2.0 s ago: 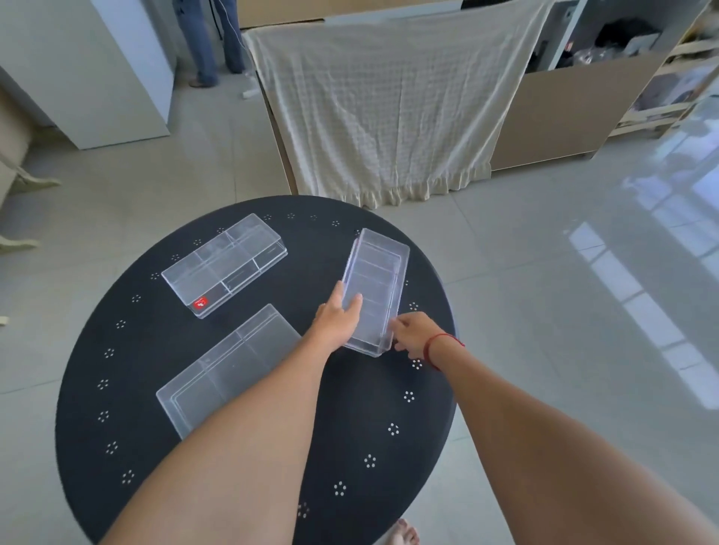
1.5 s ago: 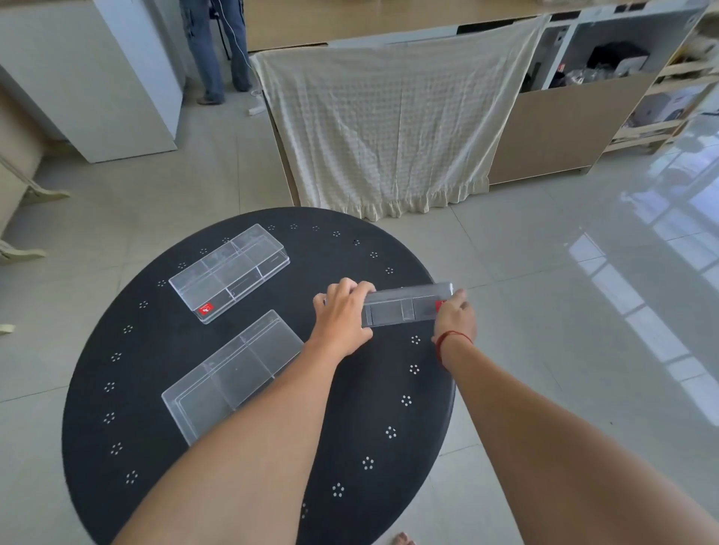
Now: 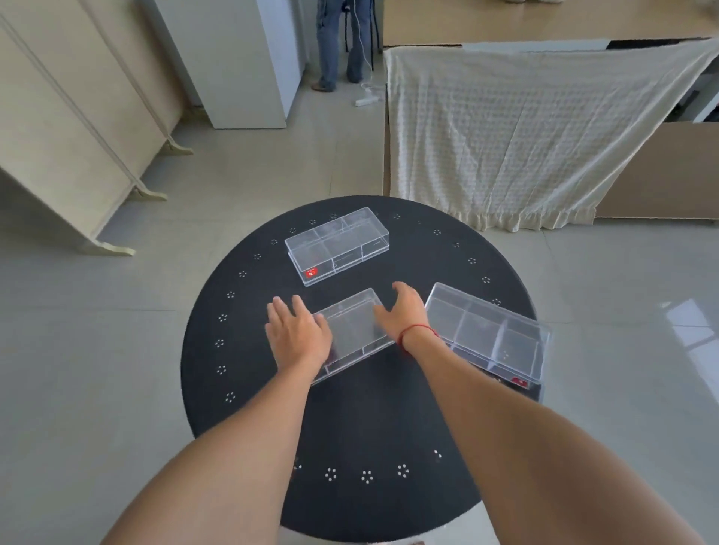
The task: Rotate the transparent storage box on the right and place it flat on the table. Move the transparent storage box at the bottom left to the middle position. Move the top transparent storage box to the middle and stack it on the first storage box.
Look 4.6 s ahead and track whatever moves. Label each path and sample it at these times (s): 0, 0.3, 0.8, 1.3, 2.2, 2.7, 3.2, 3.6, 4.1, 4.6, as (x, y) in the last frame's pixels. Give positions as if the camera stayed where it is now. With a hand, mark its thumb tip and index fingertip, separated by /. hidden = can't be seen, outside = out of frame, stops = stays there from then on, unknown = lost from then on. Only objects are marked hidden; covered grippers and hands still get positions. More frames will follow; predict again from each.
clear three-compartment storage box: (348, 333) (326, 350) (318, 325) (320, 356) (316, 350) stops
clear three-compartment storage box: (337, 245) (337, 245) (337, 245) (337, 245) (332, 241) (330, 249) (330, 252) (334, 267) (335, 284) (335, 281)
left hand: (316, 314)/(291, 295) (296, 334)/(266, 344) (278, 308)/(250, 293) (288, 348)/(276, 336) (300, 251)/(279, 258) (299, 240)/(287, 256) (303, 254)/(281, 211) (318, 266)/(299, 247) (309, 291)/(302, 285) (324, 280)/(312, 258)
right hand: (376, 305)/(393, 285) (346, 313)/(383, 315) (341, 273)/(374, 276) (351, 339)/(355, 323) (348, 255)/(365, 248) (344, 228)/(384, 230) (359, 210)/(380, 221) (355, 243)/(379, 249) (354, 293)/(369, 280) (344, 286)/(355, 260)

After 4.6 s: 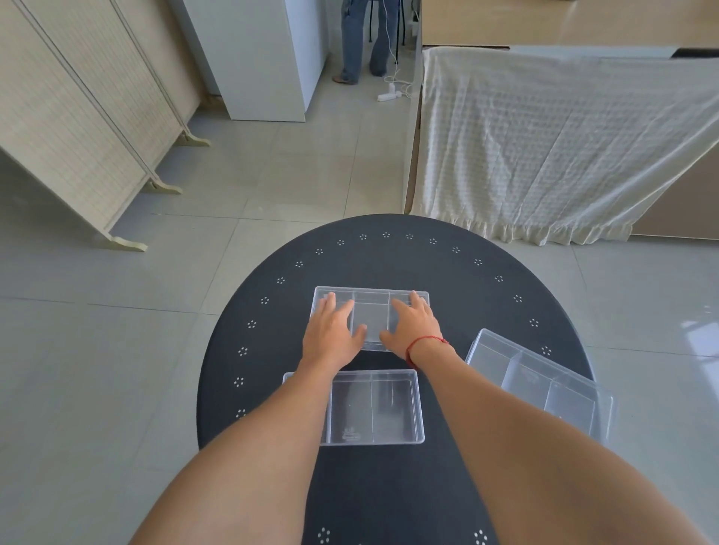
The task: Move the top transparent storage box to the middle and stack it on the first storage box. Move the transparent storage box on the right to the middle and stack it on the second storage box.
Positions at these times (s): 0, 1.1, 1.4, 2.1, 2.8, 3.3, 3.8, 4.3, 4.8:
clear three-compartment storage box: (540, 385) (540, 385) (540, 385) (540, 385) (540, 385) (534, 393) (509, 349) (364, 325) (357, 321)
clear three-compartment storage box: (371, 317) (363, 236) (362, 229) stops
left hand: (362, 319)/(347, 291) (357, 242)/(345, 219) (351, 236)/(342, 226) (342, 231)/(338, 221) (374, 245)/(372, 240) (504, 359)/(478, 328) (476, 332)/(445, 293) (351, 318)/(311, 293) (355, 325)/(334, 292)
right hand: (383, 327)/(395, 296) (372, 243)/(384, 227) (376, 239)/(382, 233) (382, 236)/(380, 223) (417, 260)/(424, 245) (559, 383)/(576, 360) (530, 350)/(566, 331) (388, 334)/(409, 305) (368, 332)/(382, 299)

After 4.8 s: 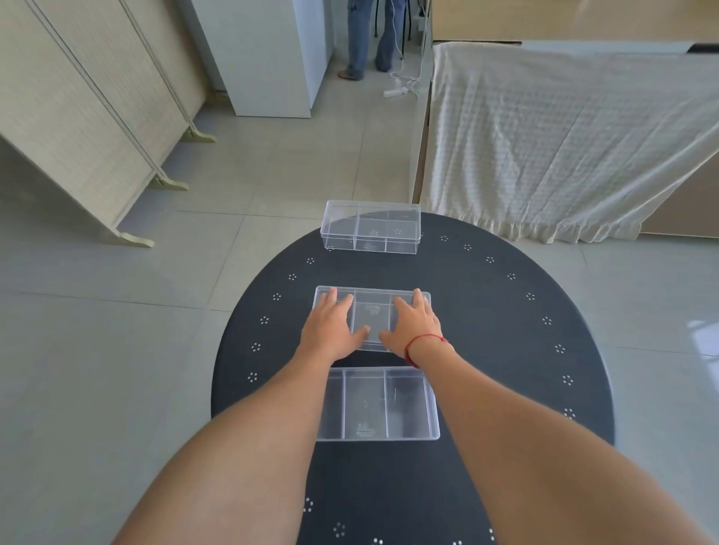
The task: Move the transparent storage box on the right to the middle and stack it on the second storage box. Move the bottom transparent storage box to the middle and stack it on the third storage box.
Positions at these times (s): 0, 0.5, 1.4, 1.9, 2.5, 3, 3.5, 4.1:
clear three-compartment storage box: (372, 318) (367, 290) (368, 265) stops
clear three-compartment storage box: (366, 403) (366, 403) (366, 403) (366, 403) (367, 404) (365, 364) (362, 335) (361, 312)
left hand: (369, 322)/(348, 289) (364, 294)/(344, 264) (356, 269)/(347, 253) (351, 279)/(337, 263) (342, 384)/(301, 363) (356, 369)/(331, 341) (356, 344)/(337, 322) (353, 321)/(338, 298)
right hand: (382, 329)/(395, 296) (375, 299)/(390, 269) (385, 275)/(389, 269) (388, 282)/(396, 268) (395, 403)/(424, 365) (388, 383)/(415, 322) (378, 353)/(380, 327) (381, 329)/(381, 300)

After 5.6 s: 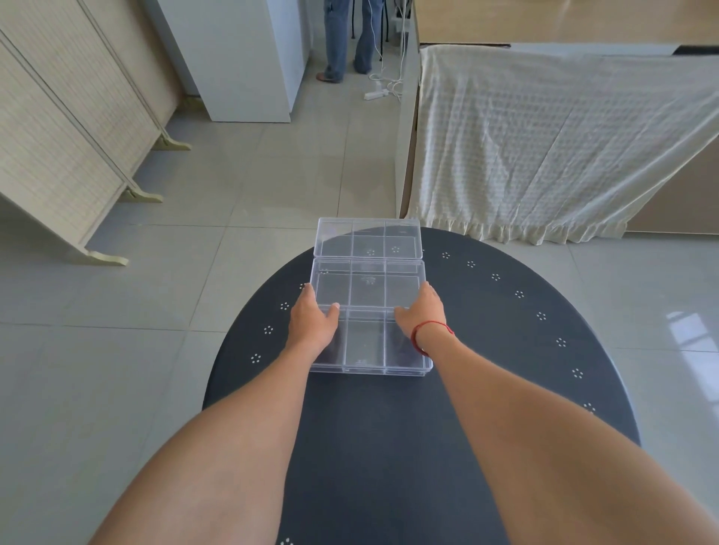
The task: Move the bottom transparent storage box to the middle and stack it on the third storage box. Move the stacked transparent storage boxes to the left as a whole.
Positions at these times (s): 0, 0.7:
clear three-compartment storage box: (367, 283) (379, 295)
left hand: (334, 301)/(305, 281) (498, 336)/(470, 305)
right hand: (398, 310)/(416, 290) (533, 361)/(545, 342)

